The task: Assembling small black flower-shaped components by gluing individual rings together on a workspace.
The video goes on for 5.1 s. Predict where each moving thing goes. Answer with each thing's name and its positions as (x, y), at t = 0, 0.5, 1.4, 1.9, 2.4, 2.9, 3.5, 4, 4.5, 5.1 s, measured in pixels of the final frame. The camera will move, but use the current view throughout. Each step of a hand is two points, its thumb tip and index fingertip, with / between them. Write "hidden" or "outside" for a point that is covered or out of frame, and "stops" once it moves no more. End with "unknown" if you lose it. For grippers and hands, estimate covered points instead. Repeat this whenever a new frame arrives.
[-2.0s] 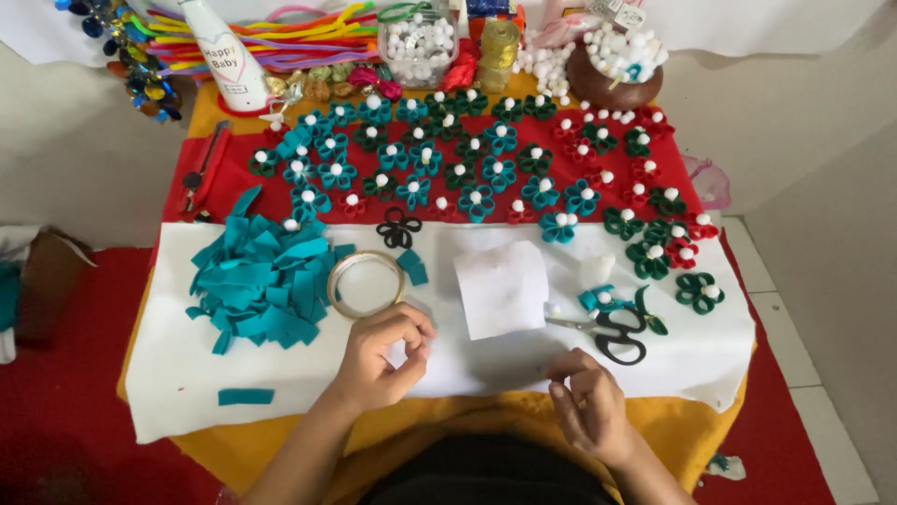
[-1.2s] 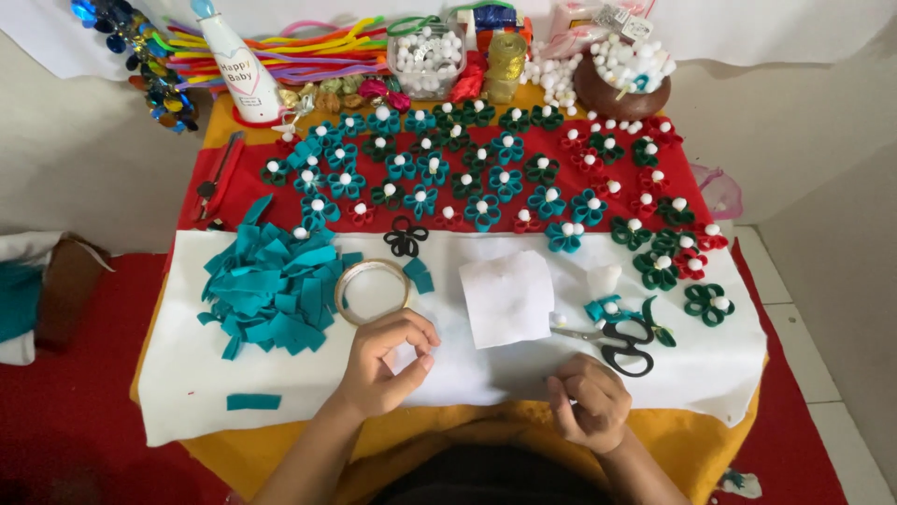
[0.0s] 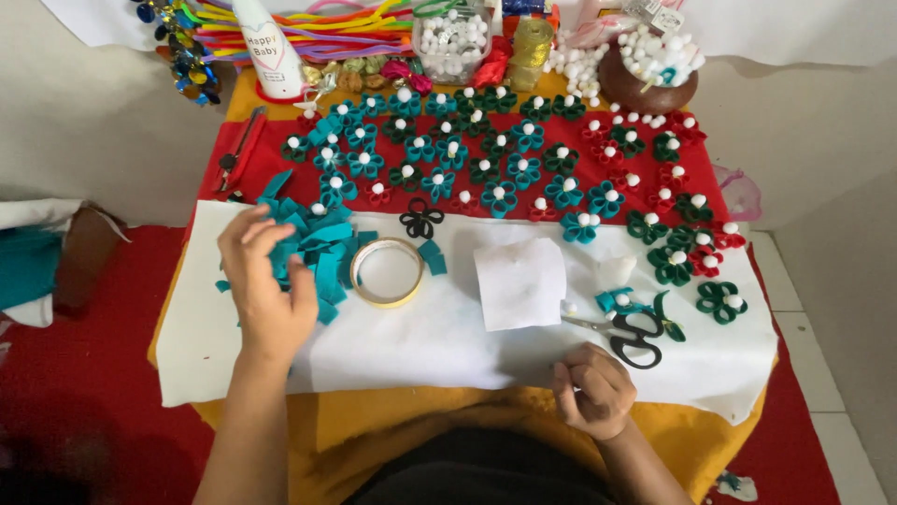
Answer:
black felt flower: (421, 219) (421, 219) (421, 219) (427, 216) (467, 227) (518, 270) (515, 268) (516, 276) stops
left hand: (297, 255)/(297, 232) (428, 267)/(417, 261) (420, 264)/(404, 265) (437, 233)/(421, 228) (462, 243)/(457, 239) (502, 294)/(502, 268) (497, 278)/(504, 259) (496, 288)/(514, 249) (500, 296)/(513, 250) (485, 287)/(492, 260)

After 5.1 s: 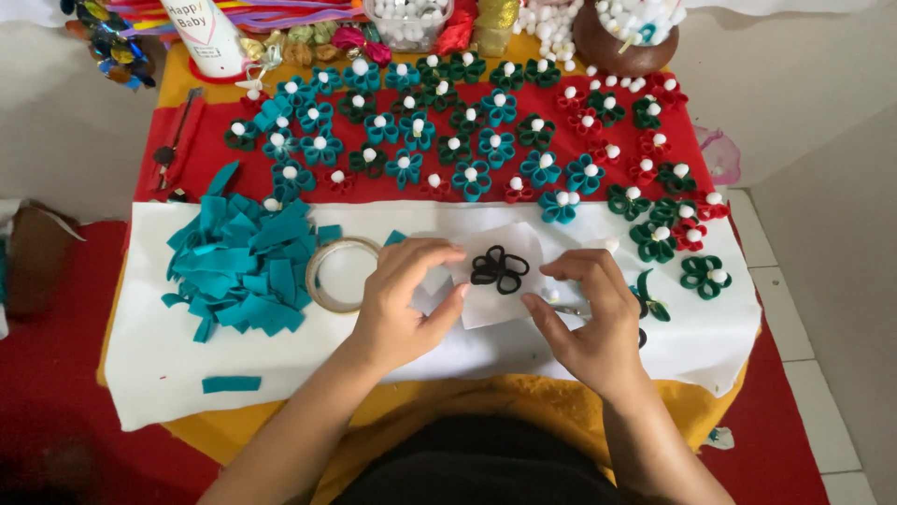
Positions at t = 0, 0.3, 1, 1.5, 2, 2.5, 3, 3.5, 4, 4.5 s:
left hand: (464, 285)/(469, 256) (478, 289)/(477, 279) (491, 279)/(493, 277) (487, 290)/(480, 270) (481, 285)/(477, 278) (484, 282)/(474, 255) (492, 286)/(493, 230) (485, 285)/(488, 233) (476, 281)/(482, 235) (481, 298)/(482, 238)
right hand: (527, 296)/(545, 270) (495, 293)/(522, 282) (521, 285)/(513, 284) (518, 285)/(513, 280) (519, 290)/(522, 291) (513, 290)/(522, 291) (517, 290)/(524, 286) (527, 267)/(521, 259) (517, 263)/(513, 255) (567, 269)/(565, 264)

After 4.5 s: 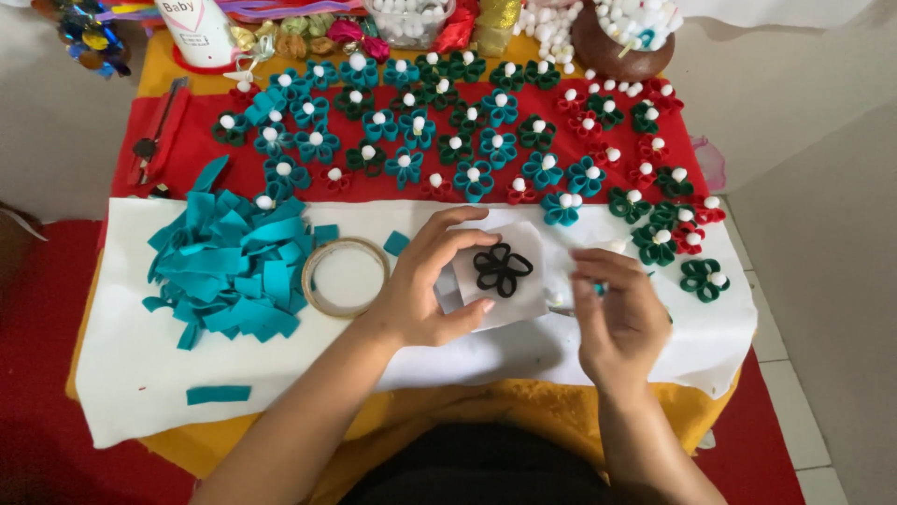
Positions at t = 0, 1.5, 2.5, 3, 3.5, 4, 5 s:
small white glue bottle: (607, 248) (590, 230) (542, 233) (542, 234) (541, 236) (545, 239) (555, 236)
left hand: (491, 301)/(493, 240) (509, 295)/(495, 236) (478, 288)/(481, 235) (486, 288)/(481, 236) (486, 286)/(480, 237) (486, 288)/(479, 237) (488, 289)/(487, 261)
right hand: (579, 273)/(576, 267) (595, 235)/(593, 223) (529, 240)/(533, 231) (530, 239)/(533, 230) (524, 241)/(529, 236) (528, 242)/(533, 238) (542, 237)/(546, 235)

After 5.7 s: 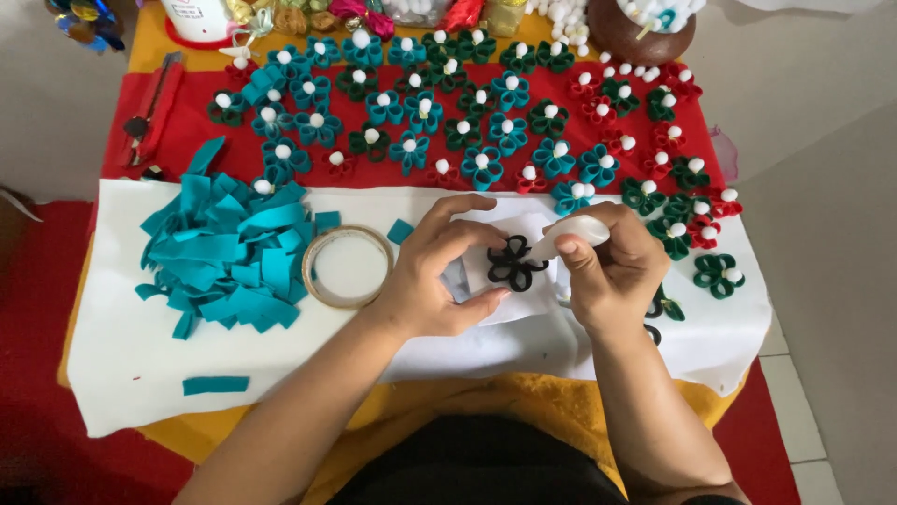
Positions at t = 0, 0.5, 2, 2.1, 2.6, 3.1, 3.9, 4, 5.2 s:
black felt flower: (516, 262) (514, 263) (531, 253) (531, 253) (532, 252) (530, 252) (518, 261) stops
small white glue bottle: (576, 233) (578, 226) (619, 223) (614, 224) (619, 241) (603, 262) (609, 262) (597, 260) (587, 271)
left hand: (509, 288)/(500, 246) (506, 284)/(499, 248) (509, 272)/(494, 247) (511, 274)/(494, 247) (511, 264)/(501, 244) (512, 262)/(505, 247) (494, 287)/(472, 257) (497, 288)/(472, 261) (495, 281)/(483, 243)
right hand: (559, 234)/(564, 231) (567, 223)/(567, 225) (613, 237)/(620, 221) (603, 234)/(604, 225) (592, 241)/(593, 229) (549, 281)/(568, 257) (556, 269)/(577, 261) (548, 265)/(568, 258) (518, 288)/(556, 275)

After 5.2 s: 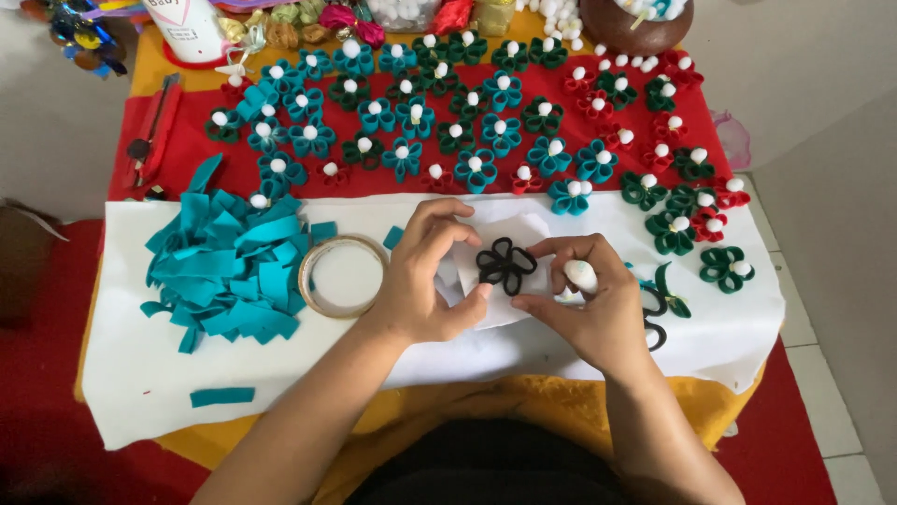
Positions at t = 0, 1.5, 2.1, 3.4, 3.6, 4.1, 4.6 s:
small white glue bottle: (580, 275) (596, 270) (666, 239) (597, 236) stops
left hand: (488, 289)/(473, 250) (480, 286)/(466, 271) (479, 288)/(463, 274) (484, 286)/(471, 257) (488, 281)/(474, 265) (469, 274)/(461, 268) (480, 286)/(460, 274)
right hand: (513, 294)/(551, 279) (519, 285)/(566, 278) (631, 227)/(635, 241) (586, 327)/(572, 317) (556, 294)/(561, 271) (524, 287)/(541, 272) (504, 291)/(537, 259)

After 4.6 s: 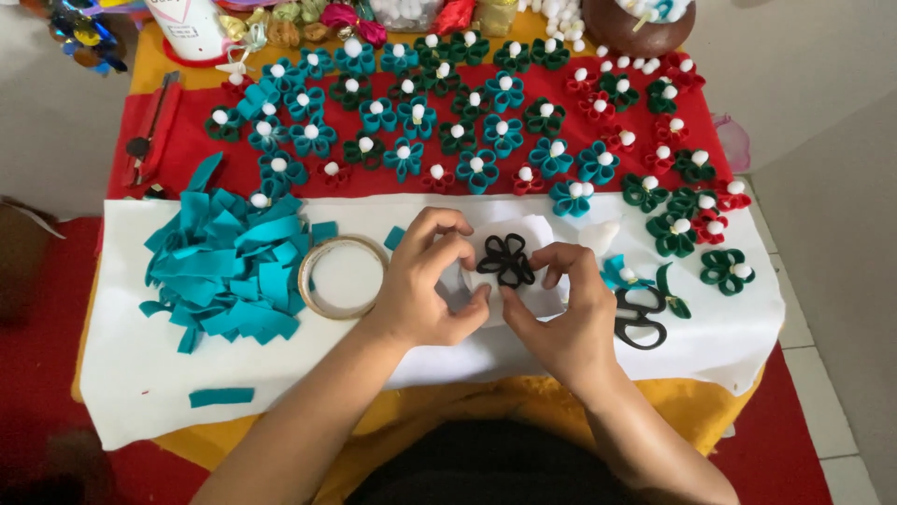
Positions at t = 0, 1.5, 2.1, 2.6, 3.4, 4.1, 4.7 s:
black felt flower: (506, 261) (512, 266) (524, 263) stops
left hand: (482, 287)/(462, 275) (472, 270)/(490, 224) (468, 311)/(468, 293) (520, 402)/(523, 405) (591, 421)/(599, 428) (563, 463)/(581, 478) (498, 378)/(471, 396)
right hand: (505, 293)/(539, 261) (509, 296)/(539, 234) (822, 486)/(890, 419) (660, 389)/(676, 334) (657, 403)/(644, 329) (656, 471)/(652, 404) (673, 401)/(713, 389)

